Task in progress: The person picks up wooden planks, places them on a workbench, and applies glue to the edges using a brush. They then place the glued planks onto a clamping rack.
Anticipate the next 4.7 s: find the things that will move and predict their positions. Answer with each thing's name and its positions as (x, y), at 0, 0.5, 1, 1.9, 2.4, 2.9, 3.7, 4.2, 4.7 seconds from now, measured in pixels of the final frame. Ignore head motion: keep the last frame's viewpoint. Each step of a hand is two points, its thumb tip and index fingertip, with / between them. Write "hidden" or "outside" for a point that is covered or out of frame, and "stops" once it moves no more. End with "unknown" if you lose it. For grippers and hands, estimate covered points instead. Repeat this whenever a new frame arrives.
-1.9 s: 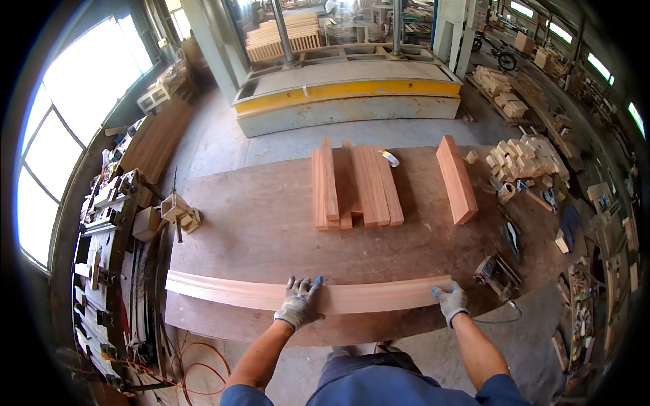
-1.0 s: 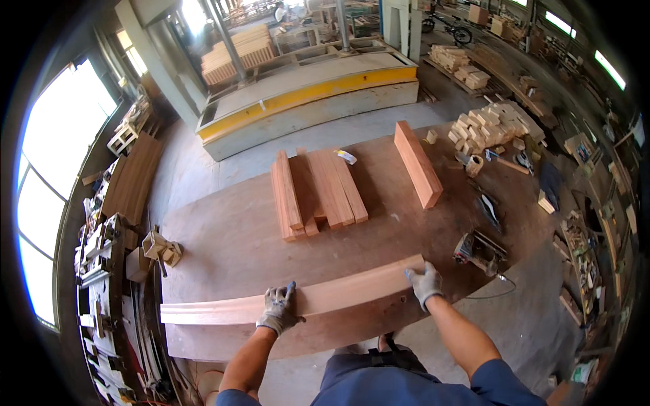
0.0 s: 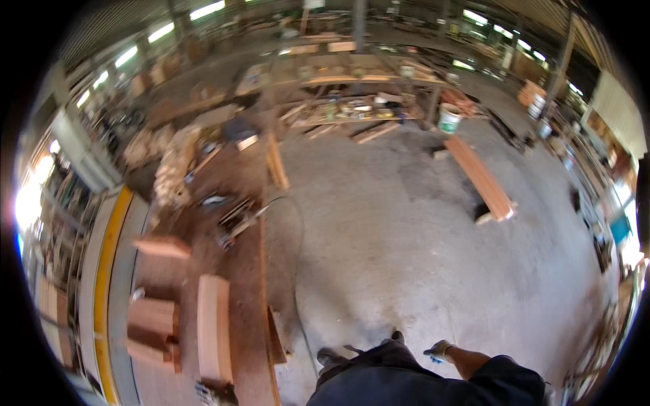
bundle of long pale wooden planks: (215, 365) hidden hidden hidden (229, 391) (229, 391) (229, 391) (229, 391) hidden
left hand: (228, 373)/(207, 373) (327, 332)/(313, 327) (352, 323)/(348, 323) (438, 247)/(436, 246) (468, 266)/(462, 270) (487, 239)/(481, 248) (512, 267)/(510, 270) (520, 236)/(514, 240) (531, 244)/(523, 244)
right hand: (421, 355)/(429, 359) (446, 356)/(448, 365) (469, 349)/(466, 354) (507, 312)/(505, 317) (535, 267)/(534, 272) (527, 217)/(528, 221) (546, 225)/(547, 229) (541, 228)/(541, 232) (523, 230)/(523, 236)

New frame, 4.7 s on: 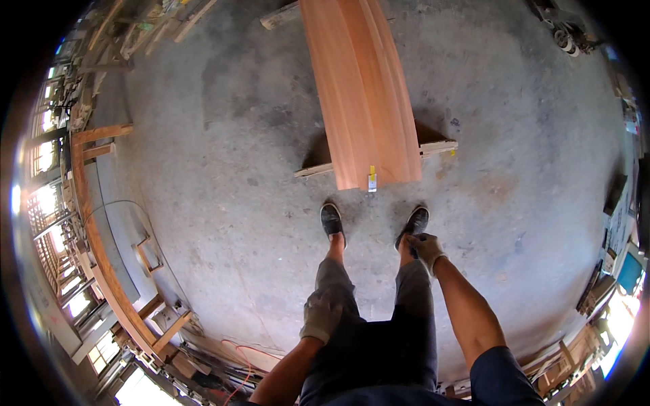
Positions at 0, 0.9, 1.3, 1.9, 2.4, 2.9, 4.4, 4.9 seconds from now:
long reddish wooden plank: (353, 81) (353, 81) (353, 81) (361, 93) (357, 93) (357, 95) (420, 190) (434, 296)
long reddish wooden plank with a tag: (341, 83) (341, 83) (341, 83) (350, 96) (347, 95) (347, 97) (408, 194) (421, 298)
left hand: (340, 306)/(328, 290) (334, 296)/(322, 278) (333, 295)/(320, 276) (330, 297)/(319, 279) (330, 298)/(318, 281) (326, 289)/(317, 276) (408, 245)/(424, 260) (406, 246)/(415, 244)
right hand: (407, 238)/(409, 243) (408, 184)/(405, 195) (377, 177)/(394, 178) (367, 182)/(391, 168) (359, 184)/(388, 167) (358, 180)/(390, 166) (458, 331)/(458, 312) outside/(456, 403)

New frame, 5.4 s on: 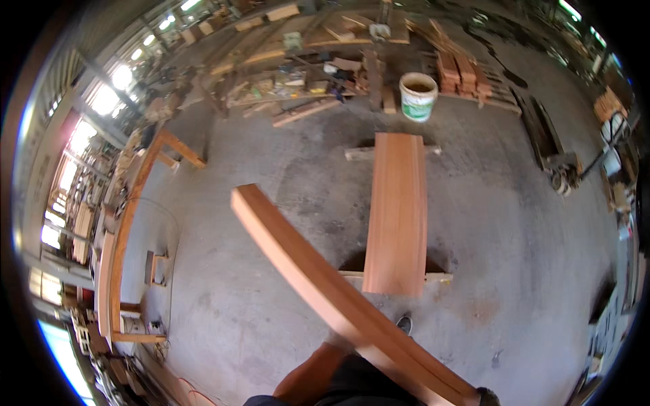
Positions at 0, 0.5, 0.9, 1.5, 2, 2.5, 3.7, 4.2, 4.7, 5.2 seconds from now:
long reddish wooden plank: (347, 310) (283, 372) (238, 373) (196, 347) (175, 327) (147, 314) (124, 291) (121, 291) (116, 288) (119, 283)
long reddish wooden plank with a tag: (338, 322) (280, 386) (232, 384) (188, 352) (167, 329) (143, 319) (122, 295) (122, 294) (110, 288) (113, 281)
left hand: (355, 314)/(365, 306) (285, 365)/(281, 355) (240, 370)/(233, 360) (201, 348)/(203, 338) (182, 330)/(184, 322) (151, 308)/(153, 302) (128, 288)/(130, 284) (122, 288)/(122, 284) (118, 293)/(122, 292) (118, 296)/(126, 297)
right hand: outside/(476, 390) (452, 318)/(441, 290) (358, 294)/(341, 271) (241, 232)/(231, 224) (191, 222)/(187, 217) (169, 230)/(167, 221) (124, 224)/(121, 221) (120, 229)/(116, 225) (127, 235)/(122, 227) (134, 234)/(134, 221)

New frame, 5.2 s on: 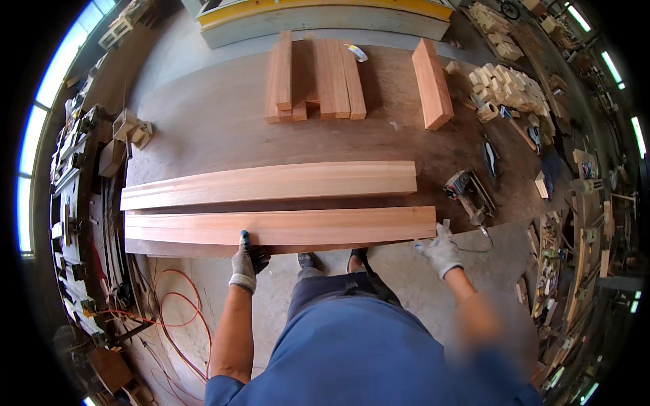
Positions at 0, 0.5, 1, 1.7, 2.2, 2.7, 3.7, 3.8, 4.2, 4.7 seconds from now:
long reddish wooden plank: (274, 220) (257, 218) (258, 221) (269, 224) (280, 218) (274, 216) (235, 226) (236, 228) (242, 226) (230, 244)
long reddish wooden plank with a tag: (274, 236) (239, 240) (239, 243) (260, 240) (273, 238) (190, 264) stops
left hand: (243, 231)/(258, 242) (252, 230)/(265, 242) (247, 230)/(264, 241) (233, 235)/(252, 246) (230, 237)/(242, 253) (198, 217)/(218, 232) (169, 255)/(209, 205) (173, 257)/(210, 210) (184, 251)/(220, 210) (124, 267)/(159, 199)
right hand: (418, 248)/(437, 224) (422, 244)/(430, 225) (443, 221)/(447, 208) (432, 219)/(428, 203) (432, 221)/(433, 200) (466, 226)/(468, 200) (441, 276)/(454, 243) (448, 274)/(458, 244) (453, 270)/(459, 238) (427, 273)/(438, 233)

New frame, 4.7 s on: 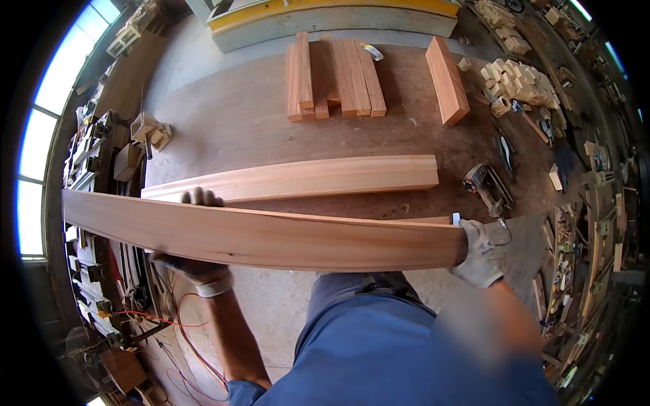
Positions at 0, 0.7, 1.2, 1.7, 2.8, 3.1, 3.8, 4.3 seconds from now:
long reddish wooden plank: (259, 239) (151, 146) (286, 212) (298, 213) (290, 205) stops
long reddish wooden plank with a tag: (227, 253) (227, 253) (227, 253) (227, 253) (309, 225) (312, 225) (294, 232) (272, 243)
left hand: (151, 260)/(188, 193) (137, 205)/(147, 162) (299, 242)/(308, 209) (288, 231)/(300, 208) (299, 244)/(289, 215) (291, 245)/(287, 220) (260, 248)/(233, 240) (256, 248)/(259, 247)
right hand: (451, 263)/(462, 223) (390, 207)/(393, 182) (503, 198)/(490, 193) (487, 191)/(479, 189) (447, 203)/(448, 200) (449, 223)/(451, 216) (447, 240)/(447, 219) (464, 246)/(468, 224)

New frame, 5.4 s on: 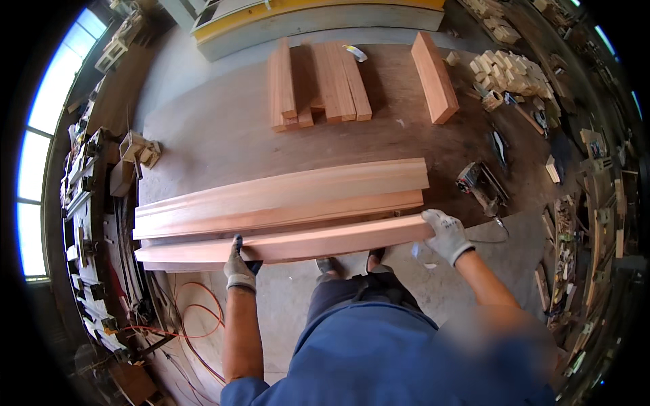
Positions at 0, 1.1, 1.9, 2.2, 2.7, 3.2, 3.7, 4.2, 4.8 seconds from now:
bundle of long pale wooden planks: (279, 191) (279, 191) (273, 205) (283, 202) (290, 205) (285, 169) (262, 157) stops
long reddish wooden plank: (281, 217) (281, 217) (270, 229) (282, 225) (289, 228) (285, 190) (265, 178) stops
long reddish wooden plank with a tag: (284, 246) (274, 236) (263, 243) (277, 239) (286, 242) (283, 206) (267, 195) stops
left hand: (238, 237)/(242, 243) (219, 239)/(223, 247) (154, 232)/(140, 237) (151, 236)/(144, 241) (149, 236)/(147, 243) (155, 212)/(151, 219) (188, 199)/(167, 200) (285, 217)/(260, 186) (378, 318)/(375, 303)
right hand: (426, 234)/(426, 213) (414, 216)/(420, 211) (430, 222)/(441, 212) (427, 217)/(435, 208) (428, 216)/(436, 213) (430, 181)/(436, 178) (410, 206)/(430, 196) (382, 327)/(383, 326) (392, 360)/(389, 358)

